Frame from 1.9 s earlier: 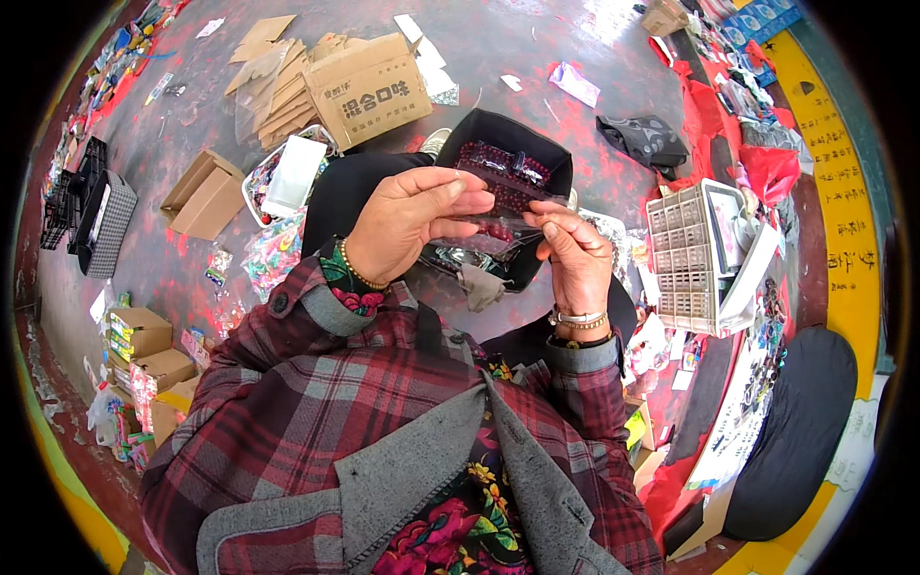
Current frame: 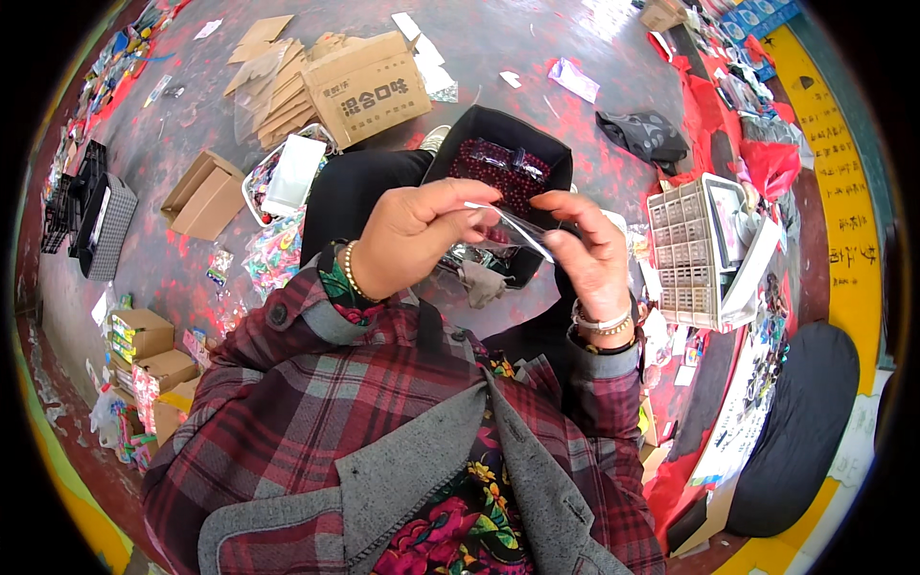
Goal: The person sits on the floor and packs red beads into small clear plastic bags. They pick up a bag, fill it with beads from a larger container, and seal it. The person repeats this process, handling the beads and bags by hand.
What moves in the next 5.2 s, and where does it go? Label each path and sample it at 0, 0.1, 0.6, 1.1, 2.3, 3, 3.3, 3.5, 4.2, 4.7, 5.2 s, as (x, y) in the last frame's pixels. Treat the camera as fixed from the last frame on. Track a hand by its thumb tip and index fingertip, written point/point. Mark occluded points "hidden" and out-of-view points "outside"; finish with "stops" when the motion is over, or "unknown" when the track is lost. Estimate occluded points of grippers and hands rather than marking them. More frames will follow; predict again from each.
clear plastic bag containing a red bead bracelet: (510, 230) (508, 236) (497, 252) (490, 255) (494, 269) (504, 253) (524, 235) (504, 197) (498, 180) (557, 232) (537, 257)
left hand: (476, 215)/(494, 197) (485, 225)/(504, 209) (494, 239)/(498, 236) (477, 221)/(483, 231) (488, 254)/(485, 247) (458, 188)/(486, 203) (500, 232)/(517, 236) (478, 190)/(499, 199) (483, 202)/(500, 193) (494, 285)/(502, 286) (483, 250)/(492, 247)
right hand: (552, 232)/(551, 209) (519, 245)/(524, 227) (505, 252)/(514, 247) (545, 257)/(546, 250) (524, 261)/(530, 256) (599, 217)/(571, 226) (613, 206)/(582, 200) (589, 217)/(556, 214) (535, 226)/(532, 226) (560, 233)/(573, 238) (560, 266)/(568, 264)

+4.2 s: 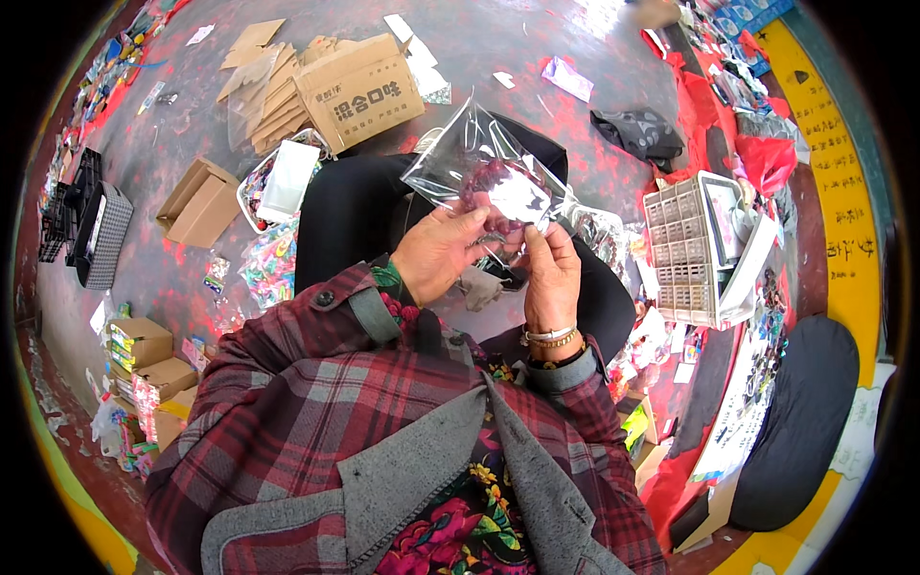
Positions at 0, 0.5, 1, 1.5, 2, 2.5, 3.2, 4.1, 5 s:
clear plastic bag containing a red bead bracelet: (490, 184) (551, 234) (531, 260) (505, 281) (499, 233) (496, 239) (501, 259) (499, 275) (492, 272)
left hand: (475, 207)/(492, 198) (489, 289)/(497, 290) (477, 255)/(486, 251) (506, 255)/(528, 263) (476, 202)/(509, 209) (478, 218)/(493, 215) (492, 241)/(505, 237) (493, 245)/(509, 249) (492, 245)/(496, 242)
right hand: (528, 230)/(525, 230) (554, 235)/(567, 240) (554, 268)/(563, 266) (547, 260)/(549, 257) (534, 233)/(518, 228) (523, 242)/(517, 238) (528, 240)/(525, 232) (520, 242)/(520, 241) (515, 240)/(509, 228)

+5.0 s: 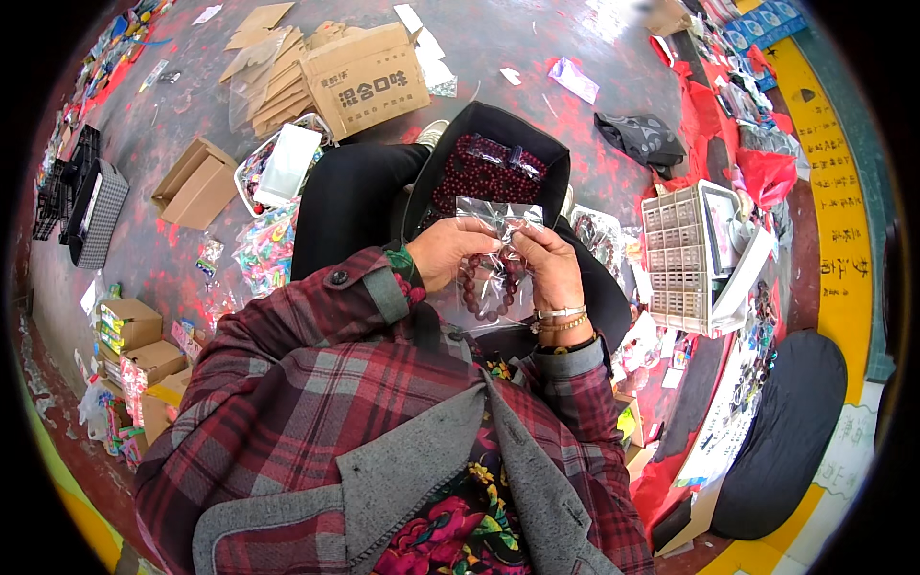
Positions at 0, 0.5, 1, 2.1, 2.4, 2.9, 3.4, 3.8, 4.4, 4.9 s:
clear plastic bag containing a red bead bracelet: (493, 267) (487, 255) (471, 195) (477, 209) (480, 205) (485, 211) (495, 213) (483, 212) (479, 215) (479, 254)
left hand: (494, 240)/(498, 238) (483, 223)/(487, 220) (450, 177)/(459, 177) (449, 192)/(464, 196) (453, 192)/(470, 192) (470, 214)/(478, 200) (474, 212)/(486, 202) (460, 197)/(474, 200) (454, 196)/(469, 199) (471, 217)/(479, 228)
right hand: (518, 237)/(513, 224) (534, 225)/(524, 214) (503, 247)/(493, 237) (500, 247)/(501, 242) (502, 247)/(502, 243) (509, 248)/(507, 246) (529, 243)/(523, 232) (515, 247)/(510, 238) (514, 247)/(505, 238) (516, 251)/(500, 253)

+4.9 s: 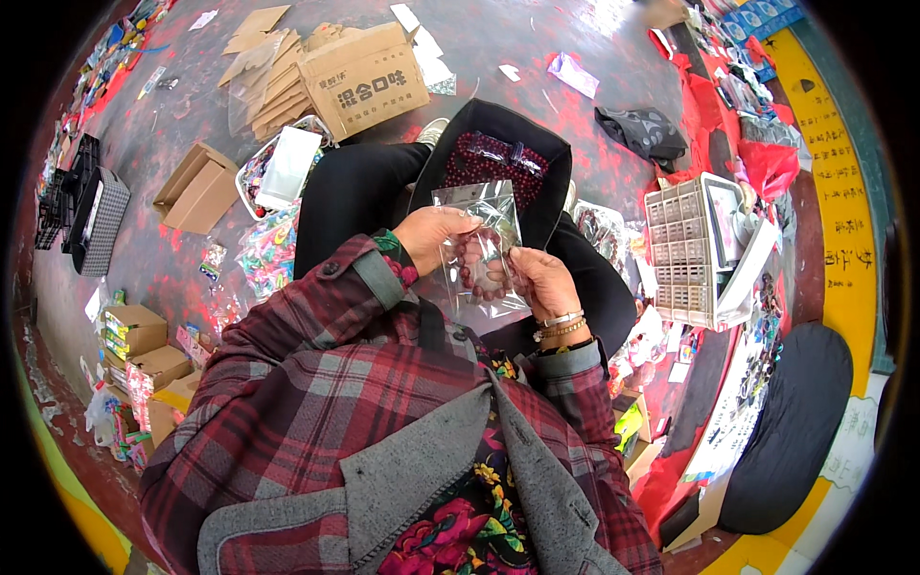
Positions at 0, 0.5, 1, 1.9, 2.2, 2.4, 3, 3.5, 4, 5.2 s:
clear plastic bag containing a red bead bracelet: (483, 253) (486, 253) (507, 234) (503, 237) (504, 235) (503, 226) (540, 191) (639, 302) (601, 312) (605, 323)
left hand: (475, 216)/(482, 227) (480, 213)/(490, 224) (485, 227)/(491, 238) (478, 225)/(489, 237) (489, 224)/(499, 238) (488, 227)/(496, 239) (506, 216)/(520, 211) (467, 209)/(478, 217) (462, 214)/(468, 222) (462, 221)/(470, 229)
right hand: (520, 249)/(505, 252) (516, 247)/(502, 250) (533, 240)/(520, 244) (531, 241)/(517, 239) (535, 242)/(520, 238) (541, 237)/(518, 232) (563, 246)/(563, 229) (638, 315)/(636, 314) (597, 302)/(587, 303) (574, 297)/(560, 300)

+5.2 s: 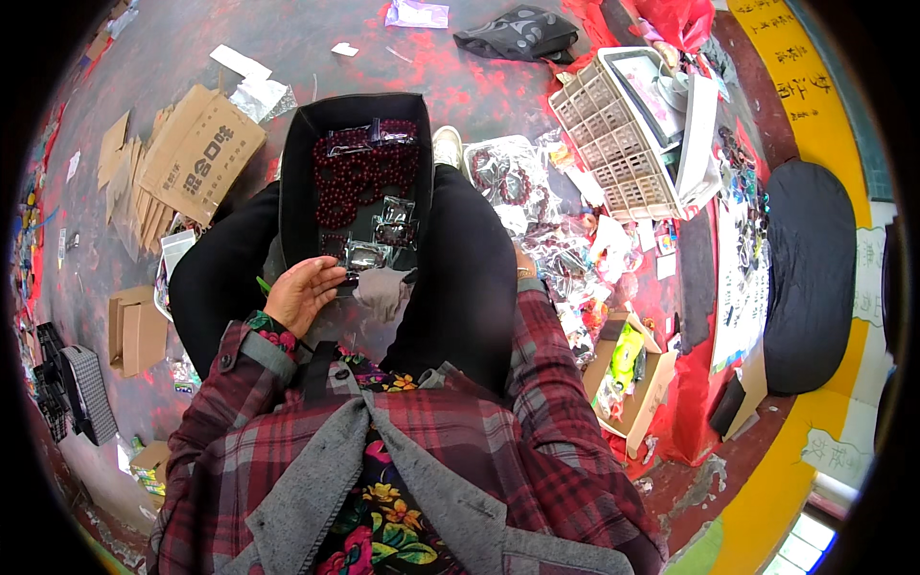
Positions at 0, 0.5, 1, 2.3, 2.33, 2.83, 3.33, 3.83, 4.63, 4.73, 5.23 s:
dark red bead bracelet: hidden hidden hidden hidden hidden hidden hidden (327, 188) (276, 298) stops
grayish-pink cloth: (382, 292) (382, 292) (382, 292) (382, 292) (382, 292) (382, 292) (382, 292) (382, 292) (376, 292) (373, 294) (382, 248)
left hand: (313, 262)/(328, 262) (273, 245)/(289, 258) (121, 332)/(130, 332) (195, 297)/(187, 268) (194, 298)/(186, 268) unknown
right hand: (506, 241)/(494, 251) (530, 201)/(525, 201) (392, 304)/(401, 296) (378, 239)/(374, 225) (376, 237)/(371, 220) (383, 234)/(378, 221) (375, 232)/(377, 229) (335, 169)/(328, 178) (390, 281)/(391, 267) (391, 292)/(387, 281) (397, 242)/(386, 235)

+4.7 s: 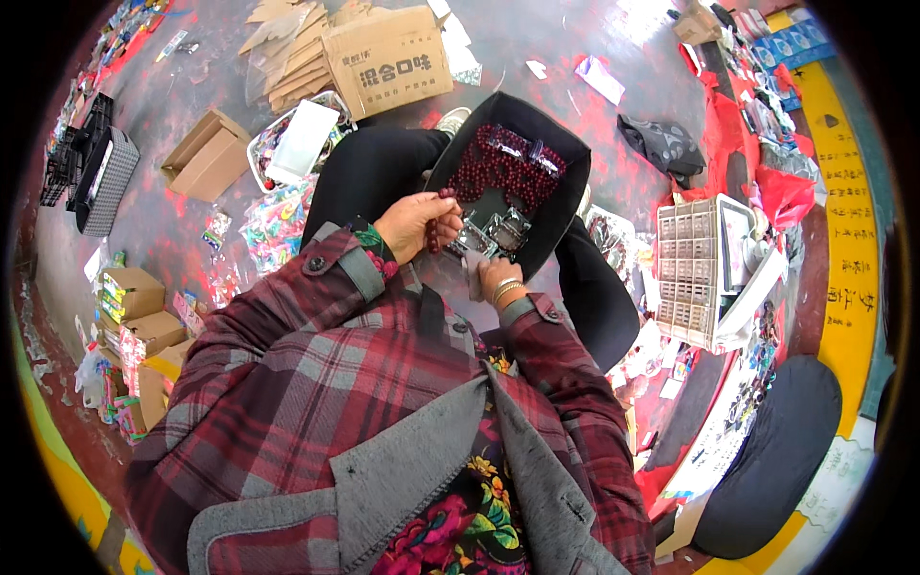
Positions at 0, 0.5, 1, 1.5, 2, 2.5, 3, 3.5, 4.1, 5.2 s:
dark red bead bracelet: (438, 218) (434, 219) (456, 214) (450, 201) (500, 279) (451, 288) (476, 274) (488, 260) (492, 251) (486, 216)
grayish-pink cloth: (474, 273) (513, 242) (486, 226) (497, 235) (595, 236) (482, 258) (508, 258) (508, 255) (510, 267) (531, 229)
left hand: (447, 199)/(454, 210) (445, 201)/(451, 209) (478, 232)/(475, 219) (460, 220)/(455, 215) (497, 294)/(504, 295) (486, 256)/(492, 276) (485, 248)/(496, 257) (488, 238)/(490, 259) (485, 246)/(490, 256) (462, 212)/(472, 224)
right hand: (485, 281)/(486, 271) (521, 247)/(514, 235) (500, 228)/(487, 230) (535, 229)/(529, 224) (636, 220)/(621, 191) (488, 259)/(473, 223) (510, 247)/(504, 237) (539, 238)/(514, 218) (533, 235)/(509, 233) (527, 243)/(523, 205)

